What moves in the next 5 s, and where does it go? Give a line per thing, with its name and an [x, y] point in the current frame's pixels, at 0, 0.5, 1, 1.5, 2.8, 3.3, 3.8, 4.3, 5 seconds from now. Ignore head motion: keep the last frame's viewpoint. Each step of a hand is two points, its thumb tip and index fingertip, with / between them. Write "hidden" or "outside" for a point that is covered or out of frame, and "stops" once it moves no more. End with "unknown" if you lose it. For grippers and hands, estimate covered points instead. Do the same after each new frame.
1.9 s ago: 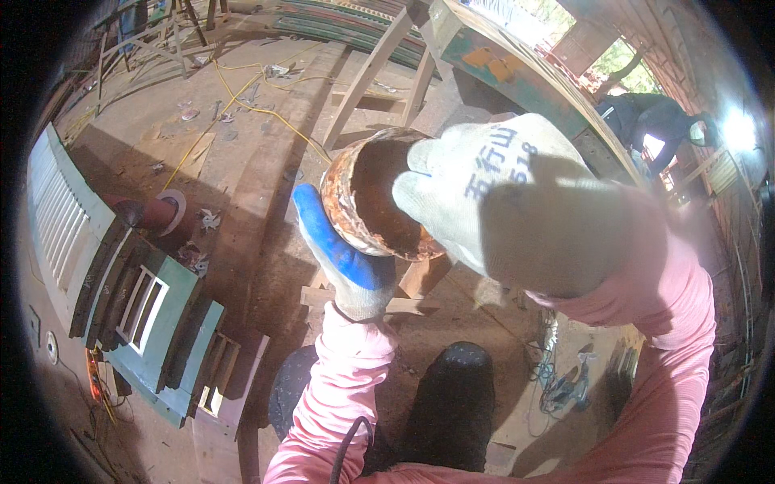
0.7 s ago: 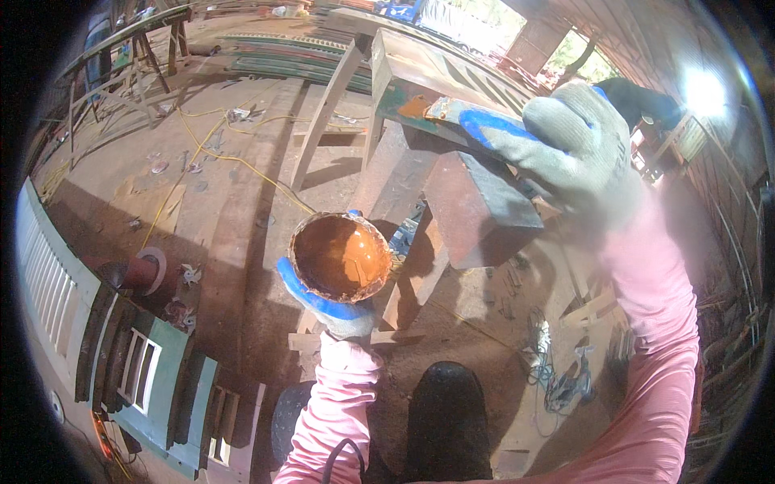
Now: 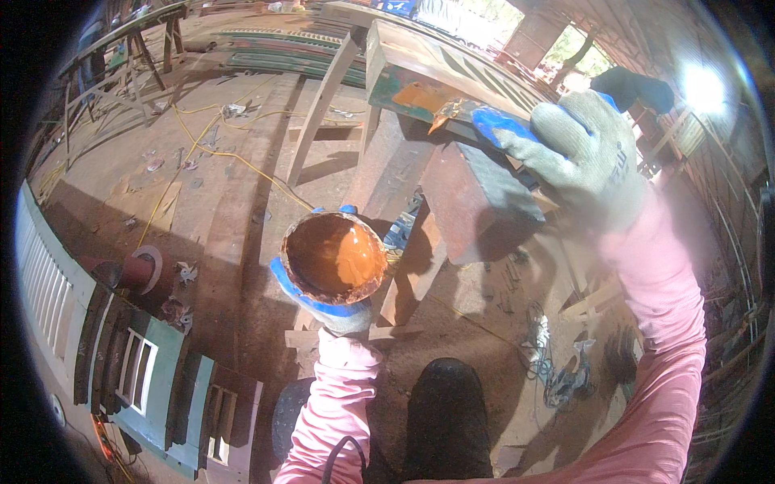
round tub of orange putty: [334, 259] [355, 229] [357, 229] [358, 220] [351, 224] [347, 225] [350, 224] [348, 224] [335, 224]
metal putty knife: [461, 111] [450, 122] [439, 88] [457, 88] [479, 123] [474, 106] [474, 123] [462, 132] [492, 129]
left hand: [286, 263]/[304, 220] [343, 253]/[279, 232] [349, 256]/[279, 240] [350, 250]/[284, 224] [357, 246]/[280, 225] [353, 248]/[272, 236] [348, 247]/[276, 235] [351, 247]/[280, 235] [337, 248]/[262, 233]
right hand: [543, 155]/[492, 127] [519, 160]/[486, 123] [526, 138]/[466, 113] [538, 133]/[493, 110] [547, 161]/[512, 142] [535, 157]/[508, 138] [525, 173]/[528, 160] [520, 174]/[528, 168] [549, 190]/[537, 172]

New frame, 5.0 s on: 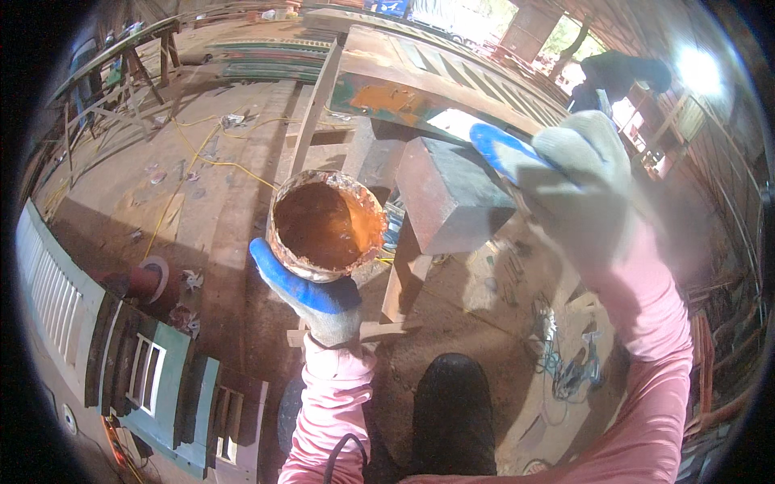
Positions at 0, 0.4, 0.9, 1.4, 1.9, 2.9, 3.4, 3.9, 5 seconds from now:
round tub of orange putty: [326, 225] [315, 233] [440, 341] [546, 313] [553, 280] [649, 124] [631, 104] [620, 127] [622, 160]
metal putty knife: [457, 123] [481, 210] [504, 342] [610, 323] [610, 326] [654, 333] [624, 295] [597, 311] [615, 261]
left hand: [330, 248]/[258, 236] [344, 267]/[239, 260] [409, 358]/[381, 256] [509, 284]/[535, 278] [529, 250]/[544, 252] [656, 139]/[642, 101] [628, 122]/[631, 102] [629, 130]/[614, 109] [619, 202]/[612, 153]
right hand: [521, 179]/[503, 161] [417, 277]/[402, 244] [534, 334]/[500, 312] [635, 338]/[630, 327] [633, 337]/[627, 316] [656, 349]/[655, 338] [624, 308]/[623, 307] [601, 321]/[601, 314] [619, 280]/[614, 268]

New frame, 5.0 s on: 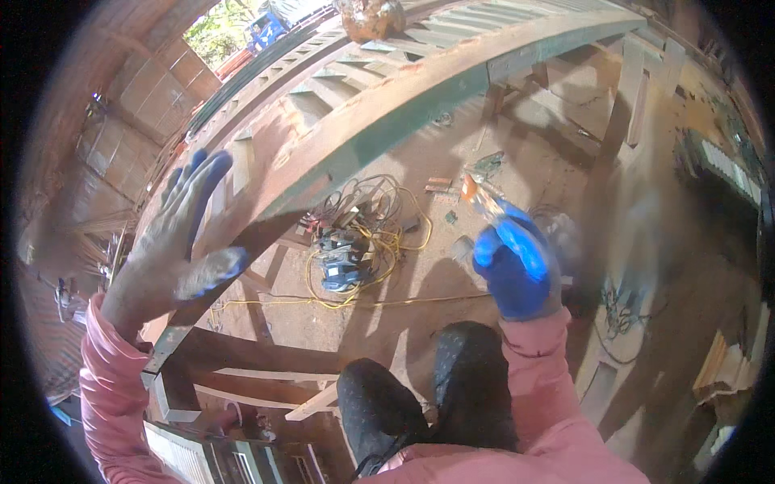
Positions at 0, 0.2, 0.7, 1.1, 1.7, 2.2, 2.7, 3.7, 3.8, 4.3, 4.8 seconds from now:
metal putty knife: [483, 201] [392, 206] [340, 187] [318, 198] [361, 198] [346, 186] [325, 207] [335, 190] [353, 195] [297, 216] [314, 196]
left hand: [244, 248]/[223, 154] [229, 293]/[210, 197] [223, 284]/[211, 197] stops
right hand: [514, 230]/[494, 210] [431, 234]/[415, 208] [356, 235]/[354, 200] [326, 250]/[326, 219] [350, 256]/[367, 212] [362, 246]/[362, 207] [349, 257]/[349, 214] [345, 249]/[342, 211] [354, 258]/[362, 219] [305, 268]/[294, 235] [310, 253]/[306, 225]

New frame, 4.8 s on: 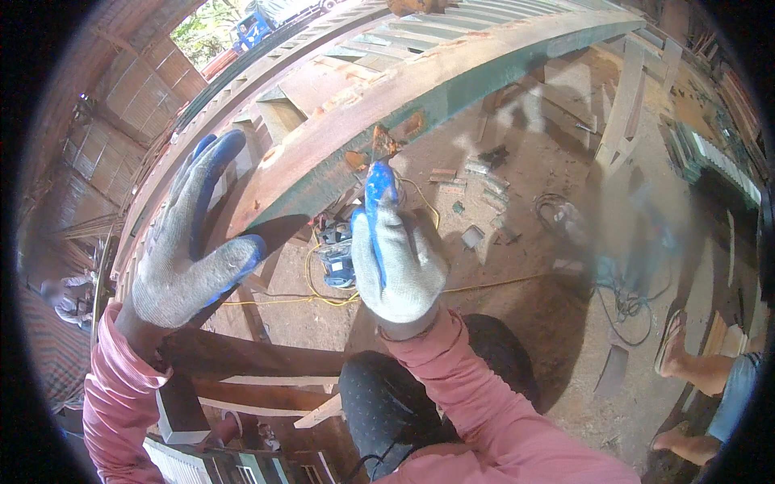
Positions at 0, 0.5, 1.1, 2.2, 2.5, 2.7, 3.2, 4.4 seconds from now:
metal putty knife: [381, 149] [401, 165] [384, 153] [421, 131] [379, 158] [356, 174] [378, 172] [354, 187]
right hand: [363, 221]/[377, 178] [385, 243]/[421, 183] [381, 232]/[405, 166] [416, 212]/[429, 159] [359, 241]/[377, 181] [338, 250]/[352, 193] [382, 247]/[405, 183] [382, 255]/[394, 193]

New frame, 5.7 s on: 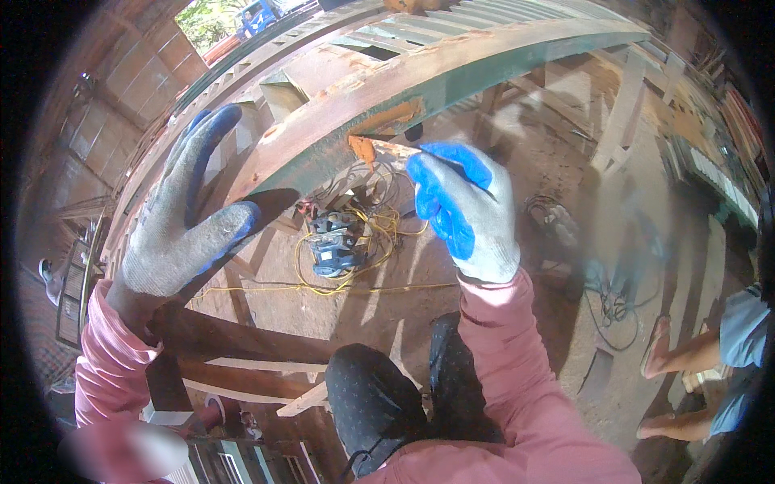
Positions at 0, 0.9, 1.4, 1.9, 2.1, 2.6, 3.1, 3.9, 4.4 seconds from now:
metal putty knife: [385, 149] [447, 114] [432, 119] [438, 123] [432, 118] [397, 123] [412, 116] [434, 119] [404, 136]
left hand: [248, 213]/[228, 117] [250, 208]/[227, 116] [245, 201]/[228, 112] stops
right hand: [424, 159]/[413, 152] [460, 160]/[456, 127] [417, 169]/[441, 127] [428, 175]/[456, 135] [408, 178]/[448, 136] [368, 194]/[387, 155] [388, 196]/[398, 156] [412, 201]/[446, 147] [397, 213]/[429, 150]

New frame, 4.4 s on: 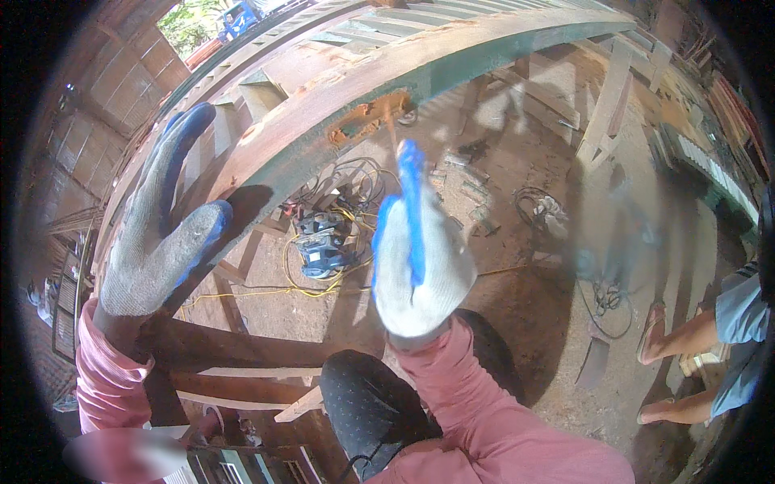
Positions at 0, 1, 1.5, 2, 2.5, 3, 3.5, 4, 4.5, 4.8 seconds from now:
metal putty knife: [391, 128] [360, 122] [365, 134] [359, 135] [381, 123] [540, 99] [607, 60] [603, 34] [595, 28] [600, 36]
right hand: [386, 211]/[419, 142] [362, 215]/[373, 146] [356, 218]/[377, 154] [359, 230]/[380, 160] [377, 218]/[402, 147] [535, 146]/[541, 116] [617, 78]/[608, 65] [602, 46]/[603, 38] [585, 52]/[592, 37] [598, 56]/[602, 43]

